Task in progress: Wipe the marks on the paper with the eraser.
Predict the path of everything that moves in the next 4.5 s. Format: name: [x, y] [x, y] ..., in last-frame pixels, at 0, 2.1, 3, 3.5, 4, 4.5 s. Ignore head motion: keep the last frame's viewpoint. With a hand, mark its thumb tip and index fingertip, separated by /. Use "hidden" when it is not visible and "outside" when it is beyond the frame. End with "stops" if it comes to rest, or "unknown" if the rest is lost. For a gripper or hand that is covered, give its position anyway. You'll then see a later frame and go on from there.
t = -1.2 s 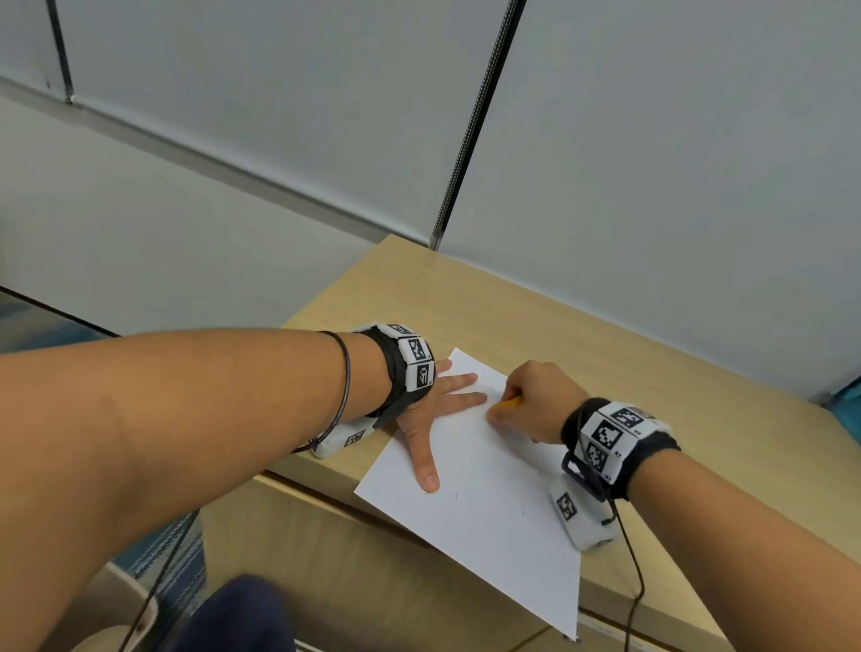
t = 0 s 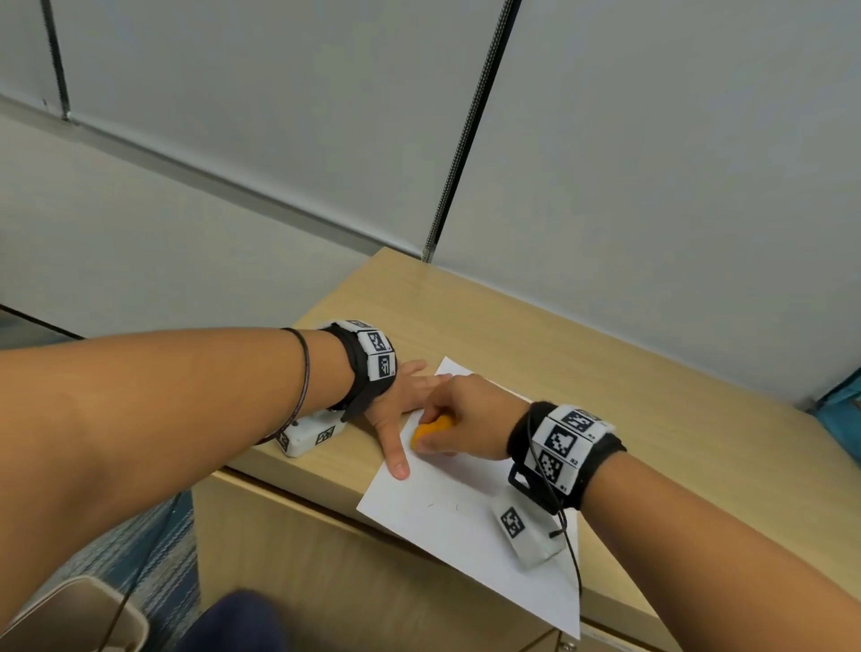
white sheet of paper: [479, 489] [483, 491] [503, 466] [512, 479] [504, 483] [503, 480]
orange bone-shaped eraser: [433, 428] [441, 443] [549, 444] [515, 417] [435, 387] [434, 399]
left hand: [403, 475]/[457, 395] [417, 488]/[455, 403] [450, 492]/[448, 383] [436, 448]/[425, 369] [433, 455]/[437, 373] [432, 456]/[440, 372]
right hand: [418, 441]/[427, 430] [428, 463]/[433, 446] [533, 448]/[547, 447] [501, 424]/[512, 421] [429, 399]/[437, 384] [427, 405]/[442, 404]

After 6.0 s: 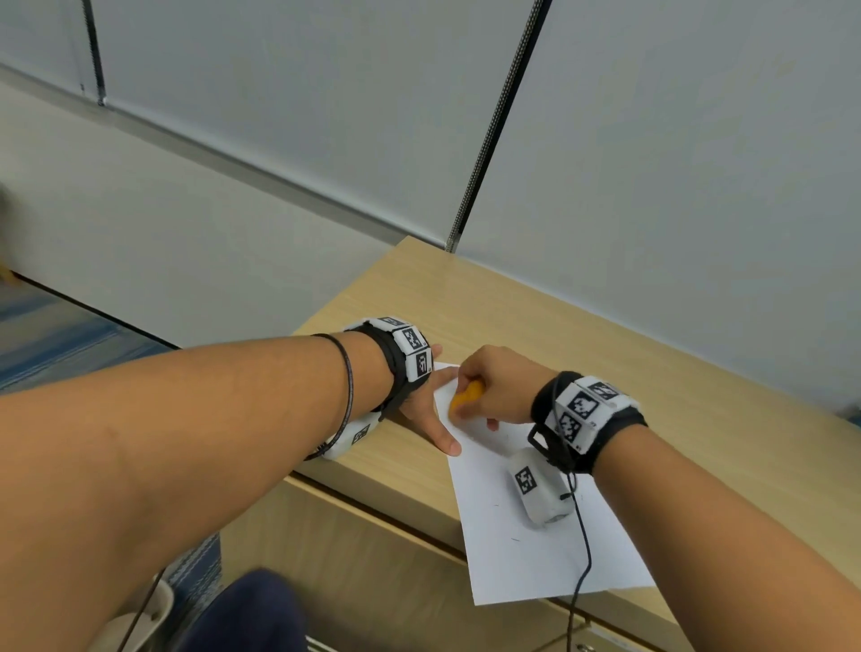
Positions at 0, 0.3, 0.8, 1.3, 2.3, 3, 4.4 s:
white sheet of paper: [529, 477] [528, 477] [525, 478] [525, 477] [535, 487] [538, 486] [543, 494]
orange bone-shaped eraser: [467, 395] [467, 396] [481, 389] [481, 397] [485, 417] [501, 390] [482, 408]
left hand: [454, 451]/[462, 361] [453, 450]/[462, 361] [454, 451]/[457, 362] [454, 452]/[454, 362] [451, 463]/[483, 384] stops
right hand: [454, 410]/[464, 403] [455, 414]/[463, 408] [469, 405]/[480, 401] [464, 414]/[479, 407] [468, 432]/[488, 429] [485, 404]/[501, 404] [470, 419]/[476, 410]

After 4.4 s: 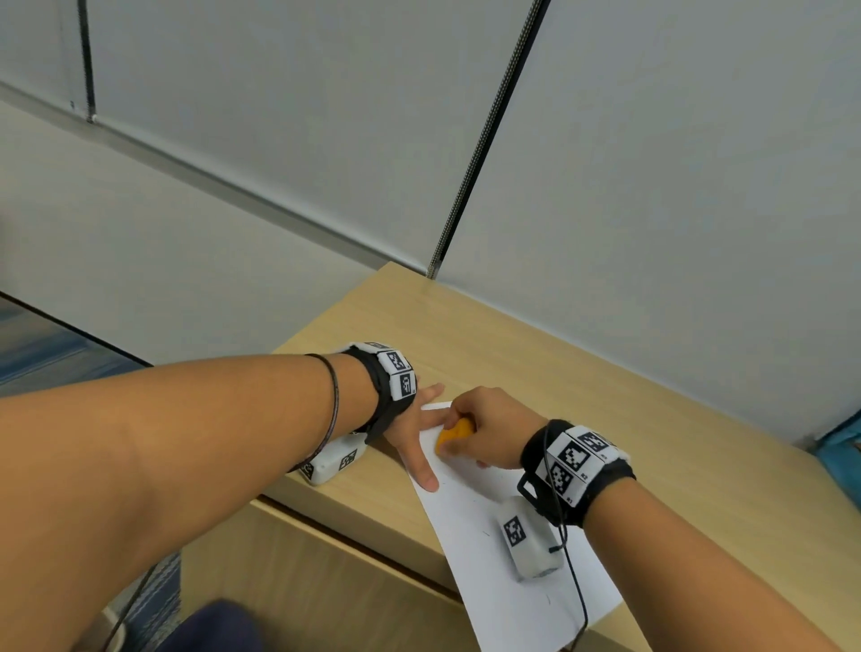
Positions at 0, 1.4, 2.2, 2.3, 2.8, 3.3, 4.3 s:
white sheet of paper: [511, 520] [514, 523] [488, 536] [462, 525] [446, 529] stops
orange bone-shaped eraser: [455, 433] [469, 420] [491, 428] [490, 443] [463, 416] [462, 415] [473, 408]
left hand: [427, 485]/[459, 407] [425, 485]/[459, 404] [411, 472]/[465, 408] [400, 455]/[466, 408] [421, 473]/[457, 399] stops
right hand: [442, 444]/[449, 435] [453, 431]/[468, 430] [478, 439]/[485, 434] [479, 451]/[483, 443] [450, 430]/[458, 421] [451, 430]/[458, 424] [460, 421]/[472, 418]

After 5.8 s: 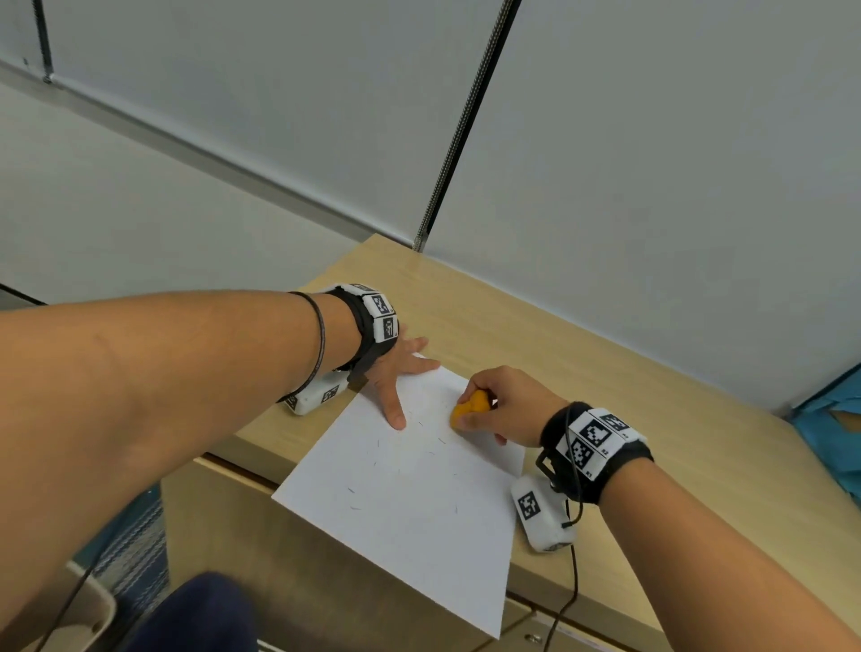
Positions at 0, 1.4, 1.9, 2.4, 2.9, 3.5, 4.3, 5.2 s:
orange bone-shaped eraser: [470, 409] [471, 406] [463, 411] [458, 394] [492, 386] [487, 384] [497, 396] [493, 404]
left hand: [398, 426]/[438, 356] [429, 449]/[465, 380] [434, 454]/[469, 383] [432, 451]/[467, 387] [430, 451]/[465, 379] [430, 450]/[464, 378] [469, 457]/[485, 385] [462, 462]/[484, 382]
right hand: [458, 417]/[463, 410] [456, 420]/[476, 419] [450, 430]/[470, 428] [445, 412]/[466, 415] [476, 399]/[494, 401] [472, 397]/[487, 397] [485, 407]/[489, 403] [484, 420]/[487, 411]

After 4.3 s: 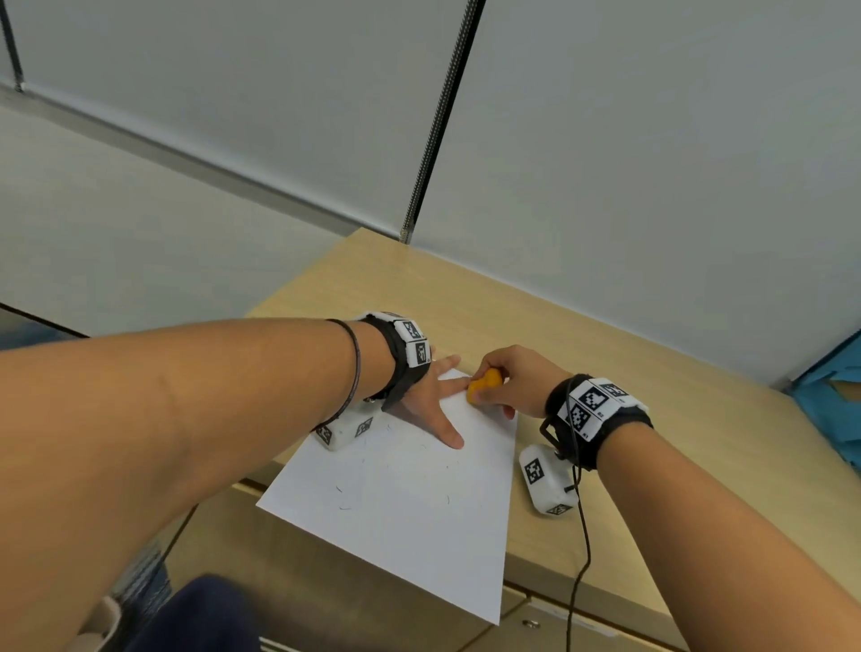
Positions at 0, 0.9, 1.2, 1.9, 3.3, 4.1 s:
orange bone-shaped eraser: [484, 383] [480, 390] [478, 393] [473, 370] [522, 402] [506, 405]
left hand: [457, 445]/[473, 373] [450, 451]/[472, 370] [451, 450]/[471, 370] [452, 450]/[470, 364] [453, 449]/[468, 365] [457, 454]/[488, 387]
right hand: [472, 395]/[477, 390] [471, 407]/[474, 399] [472, 408]/[474, 399] [463, 387]/[476, 386] [514, 414]/[515, 405] [493, 404]/[510, 410]

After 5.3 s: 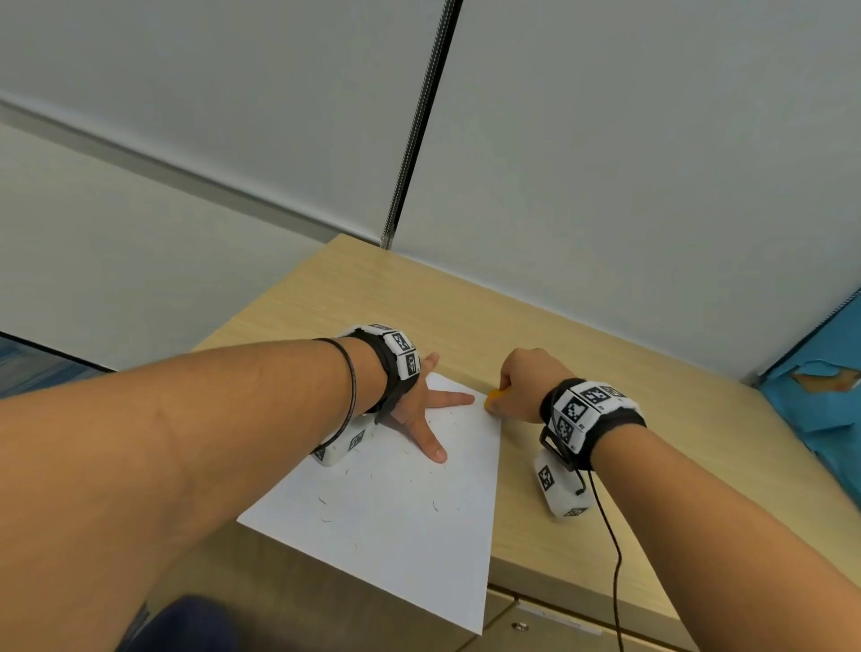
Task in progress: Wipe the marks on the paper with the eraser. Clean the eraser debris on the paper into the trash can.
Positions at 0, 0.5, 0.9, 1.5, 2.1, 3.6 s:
white sheet of paper: [390, 484] [389, 487] [390, 485] [374, 474] [326, 452] [333, 412]
orange bone-shaped eraser: [495, 398] [475, 408] [515, 402] [549, 429] [583, 456] [583, 456]
left hand: [443, 460]/[472, 391] [442, 460]/[470, 392] [441, 462]/[470, 393] [440, 465]/[480, 405] [374, 443]/[427, 441] [380, 558]/[466, 472]
right hand: [485, 403]/[506, 403] [469, 417]/[485, 417] [514, 399]/[533, 411] [519, 417]/[518, 400] [498, 489]/[500, 437] [467, 487]/[471, 438]

